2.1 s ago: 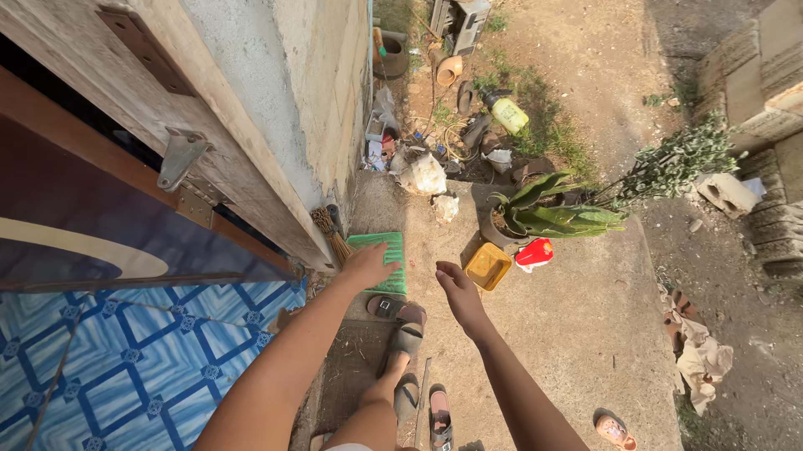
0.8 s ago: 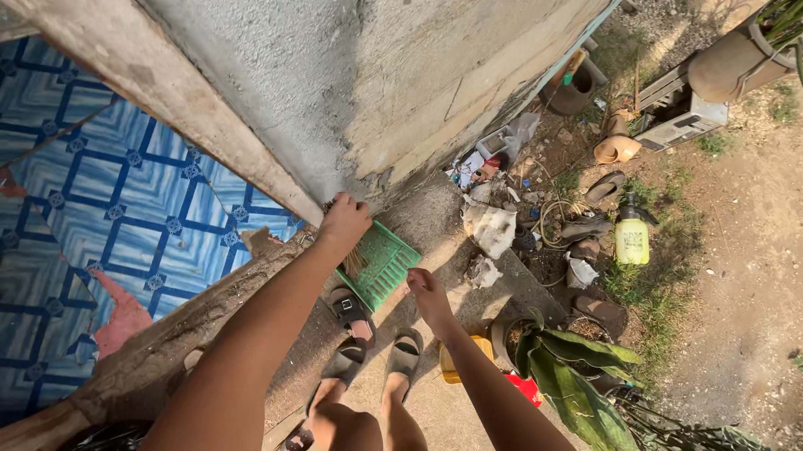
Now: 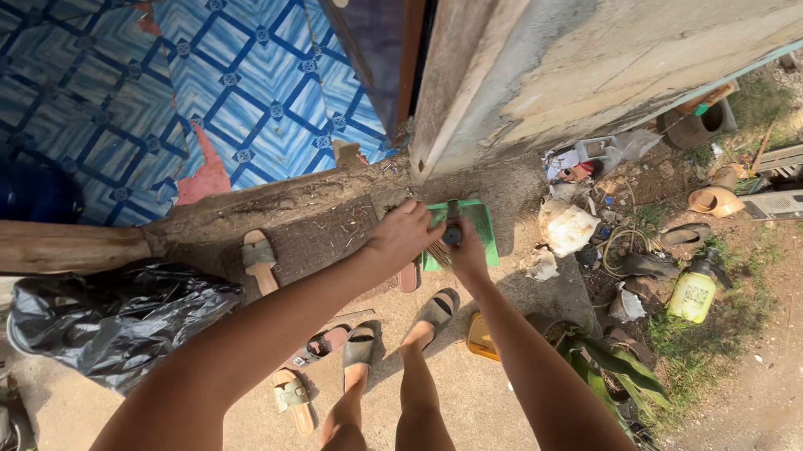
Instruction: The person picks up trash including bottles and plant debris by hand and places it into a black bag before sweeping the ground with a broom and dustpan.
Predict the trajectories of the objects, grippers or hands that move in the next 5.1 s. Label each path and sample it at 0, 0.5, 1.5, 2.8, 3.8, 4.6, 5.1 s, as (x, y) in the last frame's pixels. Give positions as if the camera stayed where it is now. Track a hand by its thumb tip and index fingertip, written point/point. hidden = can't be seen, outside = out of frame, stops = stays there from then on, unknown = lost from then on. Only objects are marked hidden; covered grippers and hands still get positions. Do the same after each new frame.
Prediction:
stick broom: (434, 248) (349, 309) (315, 317) (155, 316) (145, 326) (128, 349) (140, 405)
green long-handled dustpan: (467, 234) (435, 270) (368, 320) (307, 364) (261, 377) (254, 422) outside
black trash bag: (119, 319) (119, 319) (119, 319) (119, 319) outside outside hidden
left hand: (416, 233)/(438, 216) (306, 372)/(300, 378) (332, 374)/(333, 381) (163, 296)/(159, 270) (121, 335)/(115, 334) outside outside
right hand: (443, 240)/(449, 223) (455, 250)/(476, 251) (383, 363)/(398, 361) (140, 365)/(156, 334) (126, 379)/(136, 351) (153, 441)/(152, 420) (121, 446)/(124, 434)

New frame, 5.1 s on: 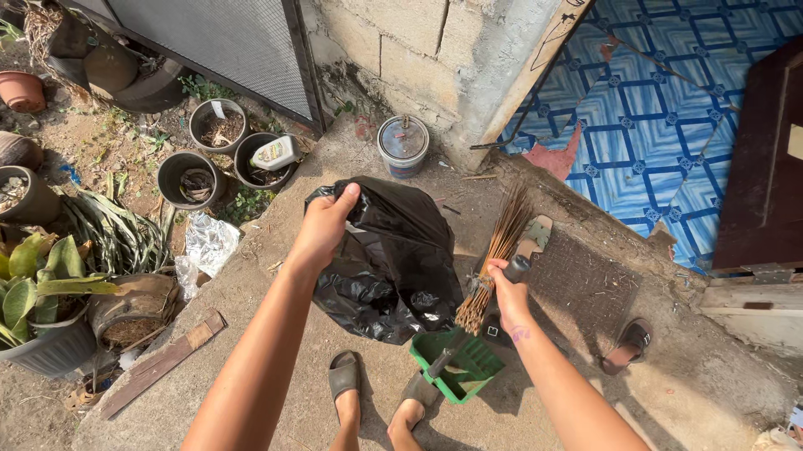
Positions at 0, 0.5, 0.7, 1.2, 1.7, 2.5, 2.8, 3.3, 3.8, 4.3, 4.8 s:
stick broom: (497, 257) (476, 190) (434, 194) (419, 204) stops
green long-handled dustpan: (457, 363) (405, 266) (418, 218) (448, 198) (465, 221) (478, 237) stops
black trash bag: (386, 261) (297, 206) (288, 202) (265, 193) (285, 179) (300, 206) (333, 284) (404, 440) (412, 395) (385, 364) (401, 370)
clear water bottle with blue label: (309, 266) (309, 266) (309, 266) (309, 266) (309, 266) (309, 266) (309, 266) (309, 266) (309, 266) (309, 266) (327, 272)
left hand: (355, 185)/(363, 207) (228, 124)/(244, 153) (242, 131)/(255, 153) (202, 136)/(217, 144) (250, 116)/(247, 144) (303, 197)/(269, 193) (363, 294)/(334, 282) (459, 413)/(451, 404) (340, 315)/(351, 290) (336, 282)/(339, 262) (363, 271)/(367, 262)
right hand: (491, 267)/(491, 262) (503, 166)/(497, 179) (496, 166)/(494, 172) (454, 156)/(463, 154) (467, 208)/(477, 217) (349, 236)/(359, 221) (403, 336)/(406, 336) (410, 445)/(414, 437) (398, 360)/(402, 368) (350, 306)/(354, 285) (370, 286)/(382, 275)

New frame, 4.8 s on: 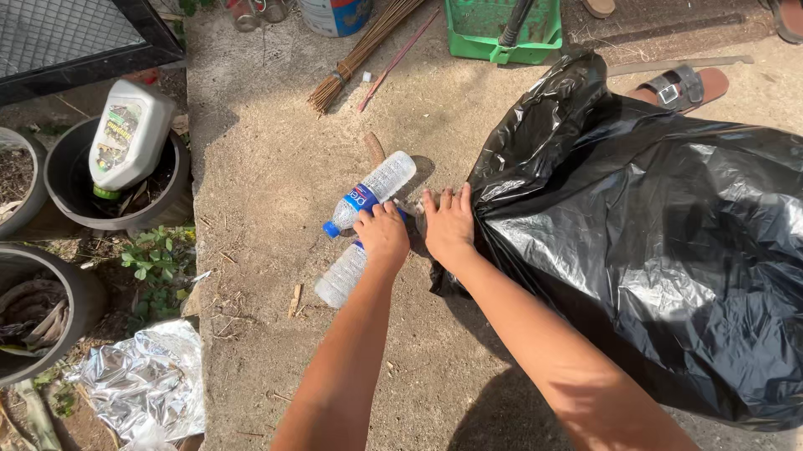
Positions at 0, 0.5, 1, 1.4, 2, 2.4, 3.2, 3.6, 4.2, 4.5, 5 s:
black trash bag: (640, 238) (671, 239) (680, 238) (686, 241) (666, 244) (666, 244) (686, 237) (711, 256) (689, 248) (699, 265) (718, 259)
clear water bottle with blue label: (348, 269) (452, 158) (526, 181) (522, 199) (472, 221) (485, 201) hidden hidden hidden (565, 216) (565, 216)
clear water bottle with blue label: (371, 192) (371, 192) (371, 192) (371, 192) (371, 192) (377, 170) (504, 153) hidden hidden hidden hidden
crumpled beige rag: (418, 193) (418, 193) (418, 193) (418, 193) (418, 193) (418, 193) (418, 193) (418, 193) (423, 192) (464, 177) (596, 214)
left hand: (392, 221)/(383, 205) (432, 115)/(404, 87) (492, 172)/(474, 146) (497, 193)/(488, 186) (374, 199)/(343, 160) (363, 210)/(342, 176) (458, 145)/(454, 156) (569, 242)/(583, 219) (417, 205)/(420, 196) (467, 196)/(465, 171) (540, 221)/(565, 191)
right hand: (429, 219)/(429, 188) (537, 234)/(533, 183) (561, 223)/(554, 190) (544, 211)/(540, 187) (532, 229)/(499, 197) (500, 238)/(476, 233) (612, 199)/(623, 168) (569, 191)/(581, 155) (553, 253)/(557, 222) (547, 221)/(547, 209) (642, 214)/(706, 159)

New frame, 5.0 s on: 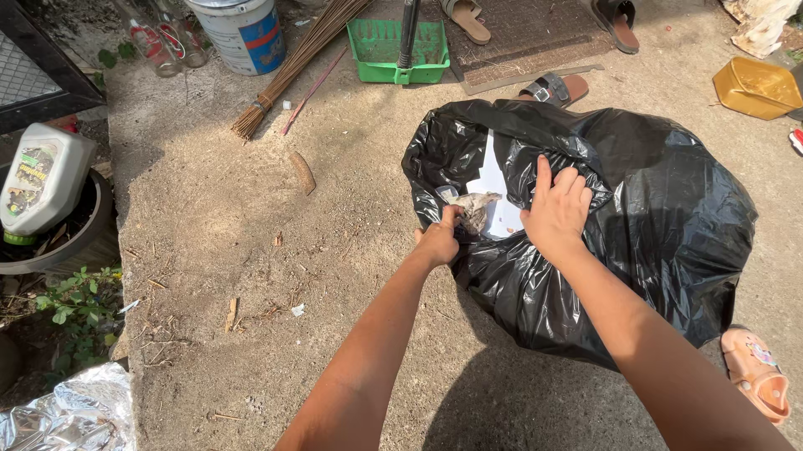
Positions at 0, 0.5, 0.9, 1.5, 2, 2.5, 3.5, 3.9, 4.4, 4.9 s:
black trash bag: (590, 232) (575, 216) (571, 221) (390, 191) (316, 258) (316, 258) (316, 258) (316, 258) (355, 250) (322, 259)
crumpled beige rag: (473, 209) (18, 418) stops
crumpled silver foil sheet: (73, 413) (73, 413) (73, 413) (73, 413) (73, 413) outside outside outside outside (198, 269)
left hand: (449, 243)/(462, 212) (440, 241)/(443, 222) (435, 194)/(435, 192) (241, 188)/(234, 190) (64, 408)/(42, 404) outside outside outside (73, 259)/(82, 267) (323, 284)/(317, 272)
right hand: (522, 211)/(547, 155) (555, 213)/(603, 177) (544, 219)/(591, 179) (368, 214)/(380, 167) (186, 402)/(126, 391) outside/(75, 429) outside/(113, 429) (188, 362)/(152, 337) (276, 260)/(282, 233) (238, 215)/(233, 204)

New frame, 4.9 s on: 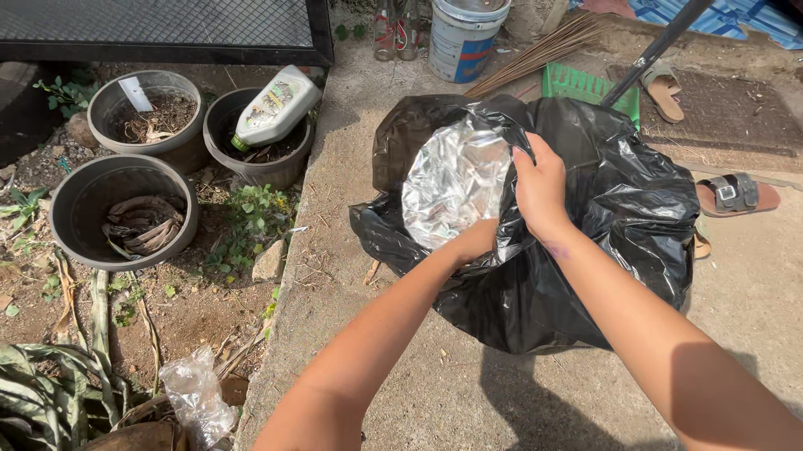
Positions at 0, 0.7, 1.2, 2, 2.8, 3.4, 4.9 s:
black trash bag: (552, 225) (534, 227) (428, 246) (428, 246) (428, 246) (428, 246) (607, 236)
crumpled silver foil sheet: (454, 182) (418, 225) (383, 267) (383, 267) (383, 267) (383, 267) hidden
clear plastic wrapper: (197, 395) (197, 395) (197, 395) outside (176, 376) outside (452, 226)
brown paper scrap: hidden hidden hidden hidden (179, 450) (179, 450) (501, 206)
dry leaf with weed stem: hidden hidden (197, 391) (197, 391) (168, 307) (240, 373) (375, 218)
left hand: (502, 247)/(500, 234) (378, 244)/(384, 239) (218, 356)/(198, 341) (263, 420)/(266, 421) (222, 344)/(218, 339) (241, 436)/(216, 404) (467, 180)/(460, 178)
right hand: (515, 152)/(509, 141) (434, 231)/(433, 202) (290, 323)/(283, 303) (266, 342)/(259, 330) (275, 320)/(268, 302) (263, 334)/(258, 320) (552, 214)/(540, 187)

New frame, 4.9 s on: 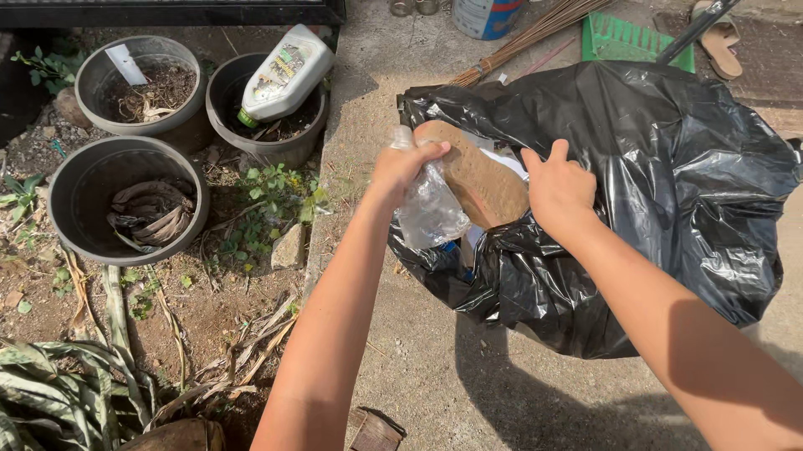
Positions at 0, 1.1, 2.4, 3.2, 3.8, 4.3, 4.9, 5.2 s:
black trash bag: (602, 207) (527, 200) stops
clear water bottle with blue label: (270, 274) (270, 274) (405, 206) (402, 246) stops
clear plastic wrapper: (427, 200) (408, 177) (441, 207) (438, 240) stops
brown paper scrap: (479, 178) (453, 179) (452, 228) stops
dry leaf with weed stem: (339, 194) (346, 196) (380, 191) stops
clump of green weeds: (274, 200) (274, 200) (274, 200) (259, 243) (260, 275) (256, 305) (247, 388) outside
left hand: (445, 145)/(439, 142) (392, 162)/(416, 163) (259, 232)/(264, 232) (276, 244)/(282, 227) (274, 255)/(277, 258) (256, 307)/(259, 315) (236, 422)/(239, 413) outside
right hand: (542, 181)/(529, 149) (416, 200)/(411, 166) (408, 252)/(403, 225) (336, 239)/(343, 226) stops

